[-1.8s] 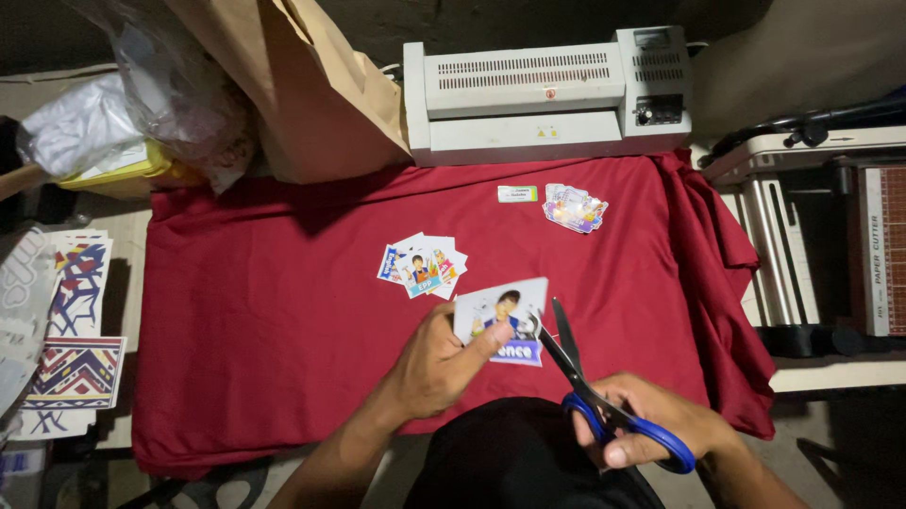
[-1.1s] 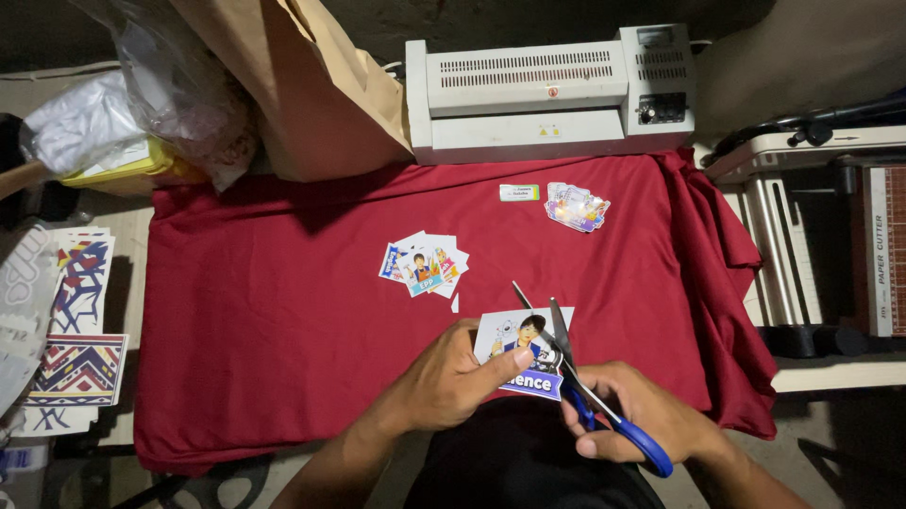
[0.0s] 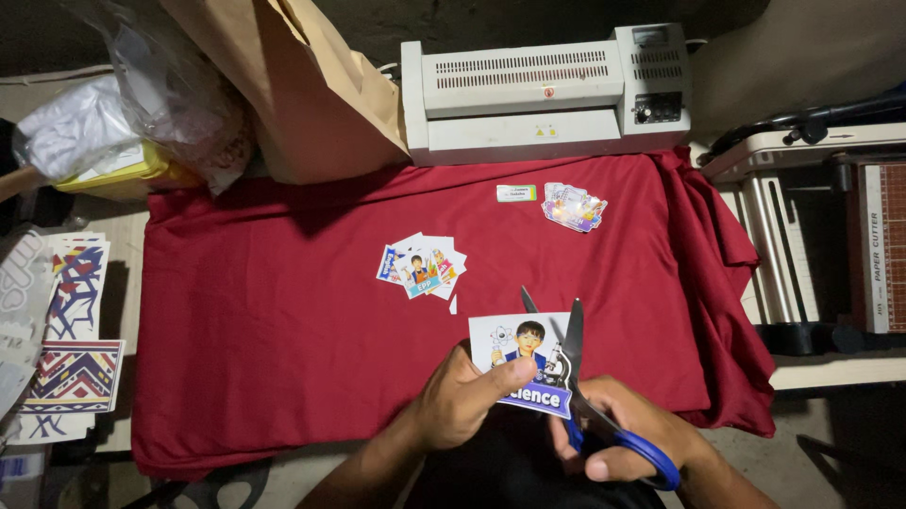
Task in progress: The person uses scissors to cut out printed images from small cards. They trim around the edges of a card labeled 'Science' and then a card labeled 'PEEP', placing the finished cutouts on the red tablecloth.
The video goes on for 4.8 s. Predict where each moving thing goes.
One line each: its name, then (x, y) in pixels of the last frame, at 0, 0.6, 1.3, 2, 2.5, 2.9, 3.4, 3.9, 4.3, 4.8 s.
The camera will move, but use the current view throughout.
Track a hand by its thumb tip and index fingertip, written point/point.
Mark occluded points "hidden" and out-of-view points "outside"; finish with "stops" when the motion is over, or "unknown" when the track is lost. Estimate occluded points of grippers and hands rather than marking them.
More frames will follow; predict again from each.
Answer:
blue-handled scissors: (579, 400) (577, 410) (575, 413) (589, 398) (586, 374) (571, 380) (574, 381) (579, 389) stops
printed 'Science' card: (524, 362) (535, 361) (539, 361) (533, 371) (541, 304) (538, 305) (540, 308) (554, 308) (568, 319) (574, 330)
left hand: (522, 363)/(548, 368) (536, 365)/(554, 376) (545, 365)/(557, 373) (534, 373)/(552, 379) (531, 361)/(544, 350) (522, 338)/(525, 379) (526, 341)/(511, 384) (520, 331)/(512, 351) (520, 319)/(492, 339) (533, 322)/(517, 337)
right hand: (589, 473)/(569, 447) (563, 462)/(549, 435) (547, 445)/(546, 425) (588, 453)/(588, 438) (563, 421)/(567, 410) (548, 429)/(546, 403) (556, 434)/(559, 414) (566, 444)/(574, 429) (583, 460)/(590, 445) (598, 461)/(601, 446)

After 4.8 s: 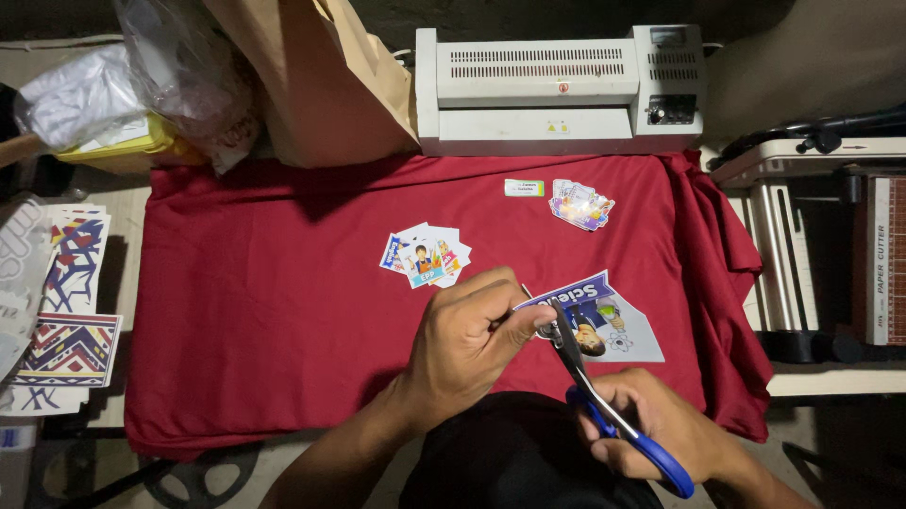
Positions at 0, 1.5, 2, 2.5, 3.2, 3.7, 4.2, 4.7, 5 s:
printed 'Science' card: (592, 322) (593, 323) (593, 327) (600, 328) (579, 316) (577, 321) (576, 326) (575, 335) (586, 339)
left hand: (551, 312)/(532, 327) (547, 321)/(522, 341) (552, 323)/(530, 344) (559, 327)/(537, 348) (560, 344)/(571, 344) (563, 350)/(582, 346) (563, 354)/(581, 353) (561, 321)/(541, 324) (573, 320)/(543, 334)
right hand: (602, 457)/(606, 442) (580, 467)/(590, 453) (590, 464)/(600, 454) (580, 465)/(581, 443) (578, 459)/(579, 436) (564, 450)/(566, 430) (576, 452)/(582, 436) (578, 457)/(586, 442) (573, 459)/(575, 431)

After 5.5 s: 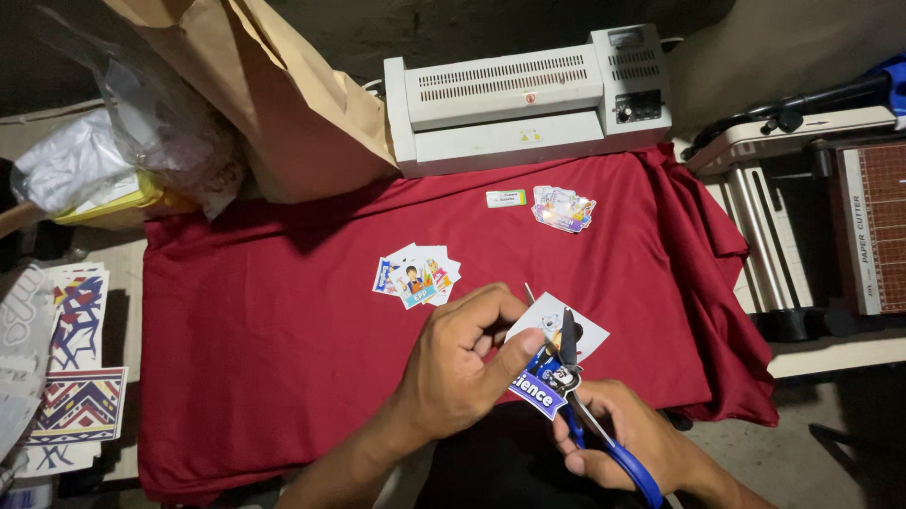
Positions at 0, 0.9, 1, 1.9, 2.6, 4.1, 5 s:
blue-handled scissors: (579, 404) (599, 423) (600, 424) (597, 430) (592, 433) (602, 431) (621, 410)
printed 'Science' card: (551, 353) (568, 364) (568, 363) (564, 365) (559, 372) (558, 381) (554, 372)
left hand: (535, 334)/(523, 345) (544, 367)/(553, 372) (545, 364)/(554, 369) (547, 365)/(554, 372) (549, 353)/(546, 374) (545, 357)/(549, 380) (539, 374)/(551, 355)
right hand: (567, 468)/(568, 440) (575, 461)/(564, 430) (573, 458)/(562, 426) (565, 452)/(559, 424) (559, 456)/(547, 413) (577, 458)/(576, 442) (608, 442)/(598, 432)

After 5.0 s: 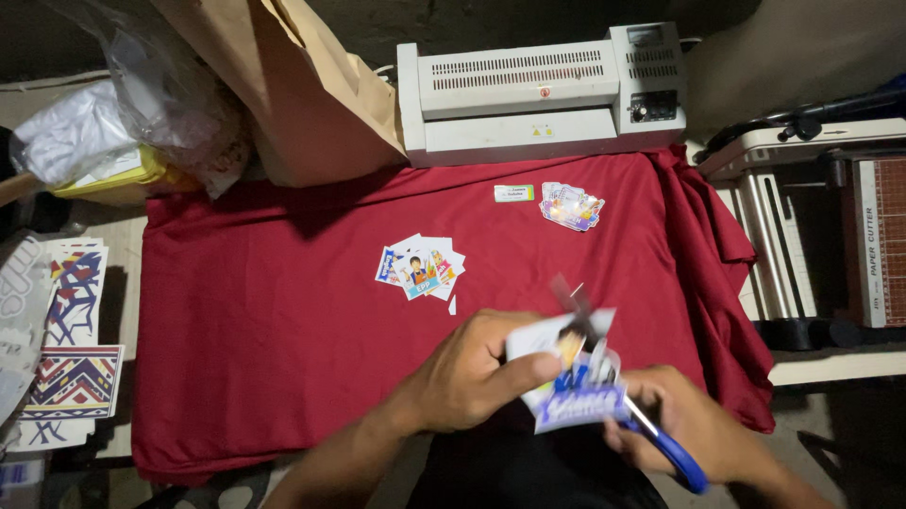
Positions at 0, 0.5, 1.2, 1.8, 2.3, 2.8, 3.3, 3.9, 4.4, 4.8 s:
blue-handled scissors: (627, 410) (572, 383) (585, 386) (595, 382) (598, 379) (585, 384) (593, 388) (604, 392) (610, 396) (599, 396)
printed 'Science' card: (569, 370) (535, 336) (533, 343) (529, 351) (531, 334) (534, 328) (531, 333) (529, 345) (530, 349) (538, 354)
left hand: (555, 372)/(565, 353) (531, 337)/(546, 358) (538, 339)/(553, 349) (538, 345)/(553, 352) (541, 345)/(557, 331) (537, 336)/(555, 339) (533, 341)/(533, 364) (532, 349)/(525, 369) (535, 352)/(528, 373) (548, 362)/(542, 380)
right hand: (613, 442)/(603, 432) (547, 427)/(552, 415) (564, 435)/(569, 420) (594, 443)/(605, 436) (596, 441)/(603, 430) (564, 441)/(565, 417) (583, 451)/(591, 436) (627, 462)/(631, 444) (635, 464)/(634, 444) (610, 467)/(608, 439)

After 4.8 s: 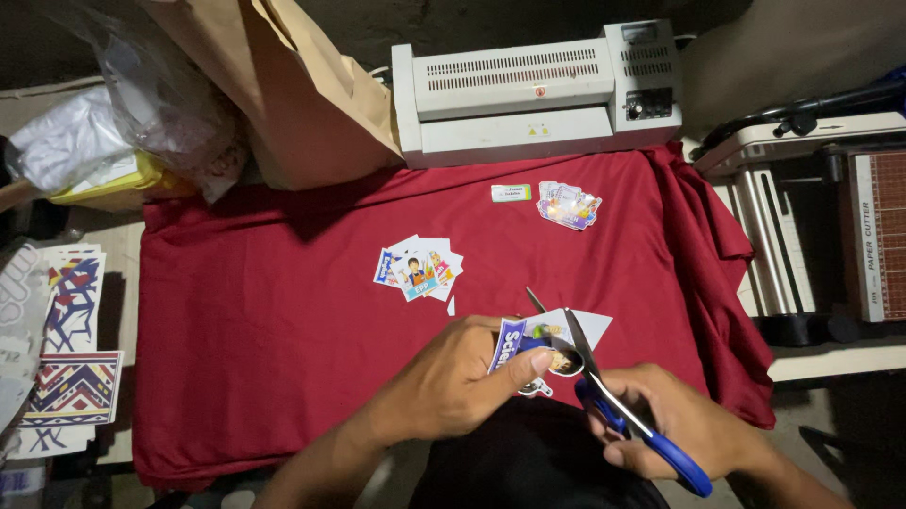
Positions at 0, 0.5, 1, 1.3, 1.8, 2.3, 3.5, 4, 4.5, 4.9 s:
blue-handled scissors: (602, 392) (607, 389) (616, 395) (603, 417) (618, 413) (624, 396) (602, 341) (617, 404) (619, 382) (594, 377)
printed 'Science' card: (541, 349) (553, 349) (595, 365) (604, 368) (583, 370) (561, 386) (594, 378) (565, 386) (549, 373) (541, 328)
left hand: (551, 357)/(545, 376) (549, 336)/(540, 350) (577, 366)/(599, 361) (584, 369)/(599, 363) (561, 370)/(560, 385) (540, 374)/(537, 389) (576, 348)/(563, 370) (556, 351)/(531, 371) (540, 344)/(532, 358) (540, 326)/(559, 339)
right hand: (613, 462)/(611, 435) (607, 456)/(607, 435) (579, 436)/(567, 391) (568, 429)/(561, 390) (590, 438)/(582, 400) (637, 457)/(640, 440) (571, 441)/(569, 419) (602, 444)/(587, 423) (626, 442)/(629, 428) (569, 423)/(570, 406)

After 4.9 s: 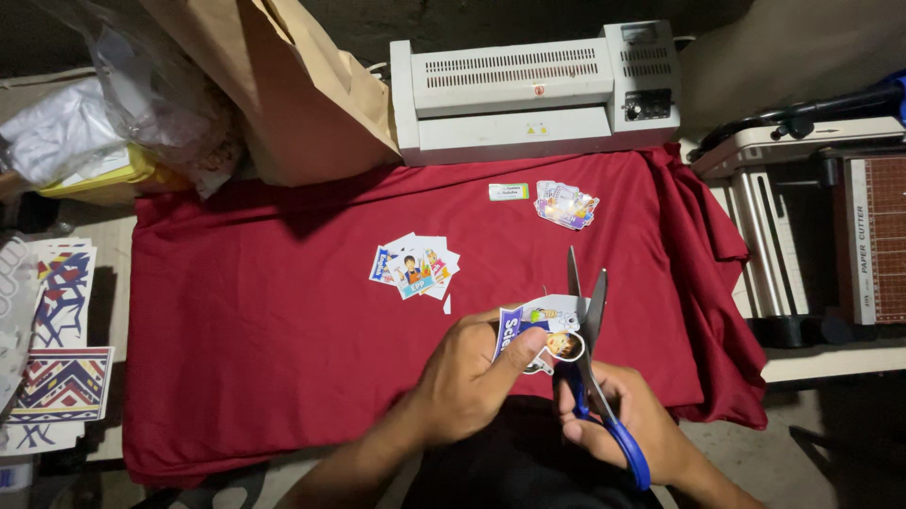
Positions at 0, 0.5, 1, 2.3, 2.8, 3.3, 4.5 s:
printed 'Science' card: (538, 335) (535, 336) (537, 339) (538, 311) (527, 302) (538, 305) (537, 316)
left hand: (537, 333)/(556, 345) (535, 333)/(528, 360) (538, 335)/(535, 359) (534, 345)/(543, 331) (542, 325)/(548, 346) (545, 329)/(540, 349) (559, 339)/(562, 364)
right hand: (565, 429)/(567, 411) (586, 443)/(591, 422) (601, 442)/(608, 427) (593, 438)/(602, 426) (557, 436)/(556, 410) (580, 444)/(586, 423) (575, 447)/(572, 422)

